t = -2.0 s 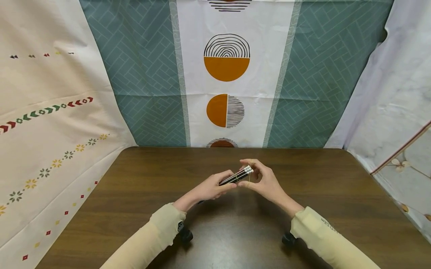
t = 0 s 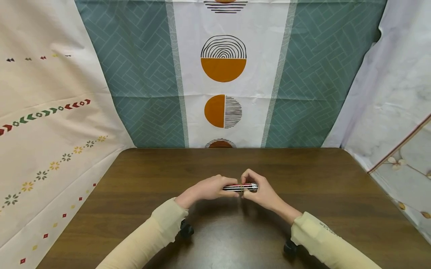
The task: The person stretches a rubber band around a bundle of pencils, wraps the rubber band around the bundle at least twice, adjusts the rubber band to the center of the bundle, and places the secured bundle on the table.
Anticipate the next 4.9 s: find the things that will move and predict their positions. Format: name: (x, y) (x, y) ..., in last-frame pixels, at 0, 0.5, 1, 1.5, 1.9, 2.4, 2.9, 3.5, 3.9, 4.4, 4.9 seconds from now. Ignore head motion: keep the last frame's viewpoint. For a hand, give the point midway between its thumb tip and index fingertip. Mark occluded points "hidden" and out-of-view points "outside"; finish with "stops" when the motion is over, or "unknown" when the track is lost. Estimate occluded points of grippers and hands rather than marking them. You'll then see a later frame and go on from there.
yellow-green rubber band: (242, 188) (241, 188) (243, 187) (249, 184) (249, 181) (245, 185) (245, 184) (245, 184) (242, 184) stops
left hand: (235, 196) (239, 195) (232, 199) (227, 190) (229, 185) stops
right hand: (241, 188) (239, 189) (242, 189) (250, 185) (249, 182) (241, 184) (246, 183) (243, 184) (239, 183) (243, 184) (236, 184)

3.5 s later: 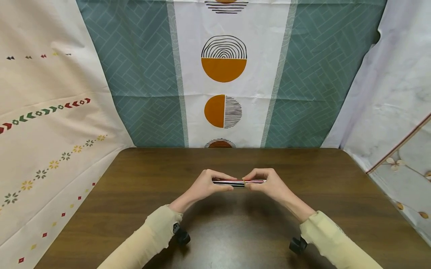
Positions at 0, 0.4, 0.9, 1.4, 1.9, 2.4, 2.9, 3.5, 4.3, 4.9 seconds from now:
bundle of pencils: (238, 183) (238, 184) (238, 181) (237, 183) (237, 180) (237, 181) (238, 179) (239, 171) (239, 168) (240, 173)
yellow-green rubber band: (244, 184) (242, 184) (242, 182) (239, 183) (239, 181) (240, 181) (238, 179) (240, 172) (240, 168) (240, 173)
left hand: (233, 185) (234, 186) (234, 183) (232, 185) (232, 183) (233, 183) (227, 180) (219, 171) stops
right hand: (242, 184) (239, 183) (243, 184) (236, 184) (236, 182) (235, 181) (249, 180) (259, 171) (259, 168) (257, 173)

